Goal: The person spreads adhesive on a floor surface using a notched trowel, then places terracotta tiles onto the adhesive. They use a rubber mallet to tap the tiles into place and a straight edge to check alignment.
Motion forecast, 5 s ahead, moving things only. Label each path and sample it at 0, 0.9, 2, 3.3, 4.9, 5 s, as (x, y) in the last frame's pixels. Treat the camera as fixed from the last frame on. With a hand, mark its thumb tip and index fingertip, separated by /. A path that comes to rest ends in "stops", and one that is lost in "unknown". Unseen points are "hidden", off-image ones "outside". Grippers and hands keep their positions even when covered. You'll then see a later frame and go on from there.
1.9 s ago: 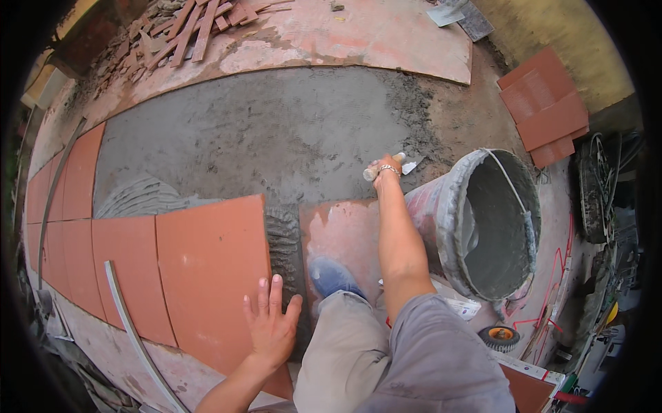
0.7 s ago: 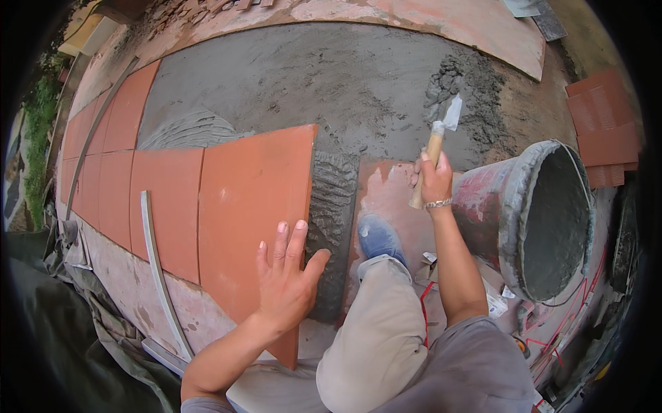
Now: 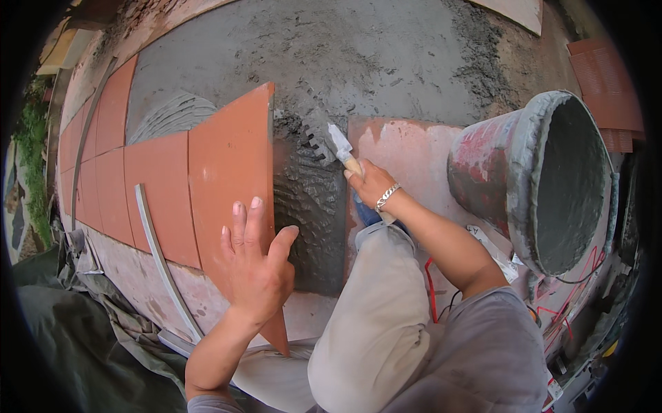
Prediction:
notched trowel with wooden handle: (340, 152) (343, 172) (473, 87) (388, 139) (418, 193) (418, 194)
large square terracotta tile: (234, 201) (236, 204) (241, 191) (247, 217) (272, 204) (272, 204)
left hand: (272, 253)/(288, 229) (270, 253)/(286, 232) (311, 241)/(321, 231) (288, 244)/(308, 220) (353, 219)/(359, 207) (353, 219)/(359, 206)
right hand: (348, 173)/(361, 175) (354, 195)/(368, 193) (460, 74)/(457, 78) (388, 194)/(394, 167) (423, 235)/(427, 210) (423, 235)/(428, 210)

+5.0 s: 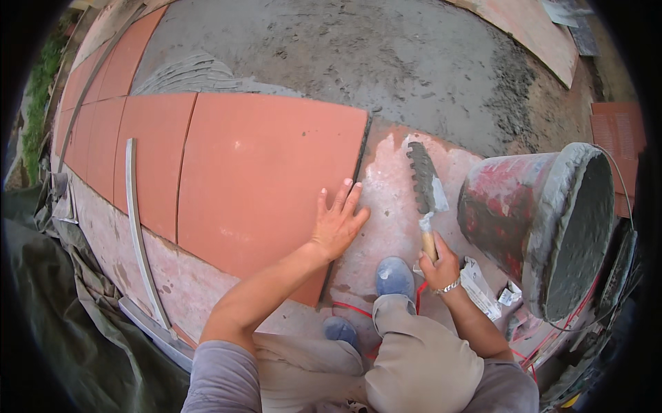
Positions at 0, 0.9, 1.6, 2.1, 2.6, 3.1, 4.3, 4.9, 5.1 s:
notched trowel with wooden handle: (425, 211) (439, 184) stops
rubber mallet with teal handle: hidden hidden hidden hidden hidden (312, 367) (290, 119) (301, 136) (296, 150)
left hand: (352, 223)/(363, 210) (278, 226)/(237, 187) (281, 223)/(243, 186) (282, 220)/(243, 183) (253, 277)/(237, 261) (317, 367)/(312, 371) (286, 191)/(246, 156) stops
right hand: (422, 255)/(432, 230) (295, 197)/(295, 150) (274, 159)/(271, 117) (296, 154)/(289, 119) (300, 143)/(290, 112) (318, 137)/(292, 105) (306, 147)/(320, 142) (318, 162)/(336, 163) (319, 170)/(337, 170)

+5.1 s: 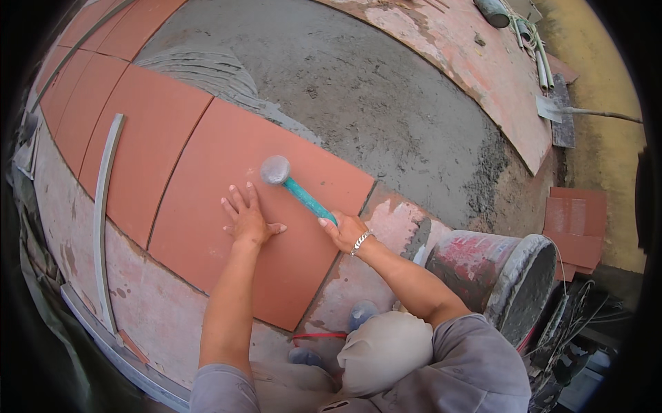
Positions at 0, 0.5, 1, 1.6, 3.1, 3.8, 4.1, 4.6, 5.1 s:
rubber mallet with teal handle: (301, 195) (315, 193) (299, 164) (308, 183) (276, 157) (283, 191) (309, 205) (330, 217) (346, 218)
left hand: (283, 231)/(249, 185) (284, 231)/(250, 184) (285, 230)/(251, 183) (255, 269)/(239, 216) (267, 222)/(240, 172) (265, 224)/(237, 174) (264, 224)/(236, 174) (263, 224)/(236, 174) (260, 243)/(240, 190)
right hand: (322, 221)/(333, 222) (329, 221)/(340, 223) (314, 188)/(324, 189) (325, 212)/(337, 215) (299, 182)/(312, 183) (310, 217)/(323, 215) (331, 235)/(342, 236) (347, 248)/(359, 249) (357, 248)/(367, 249)

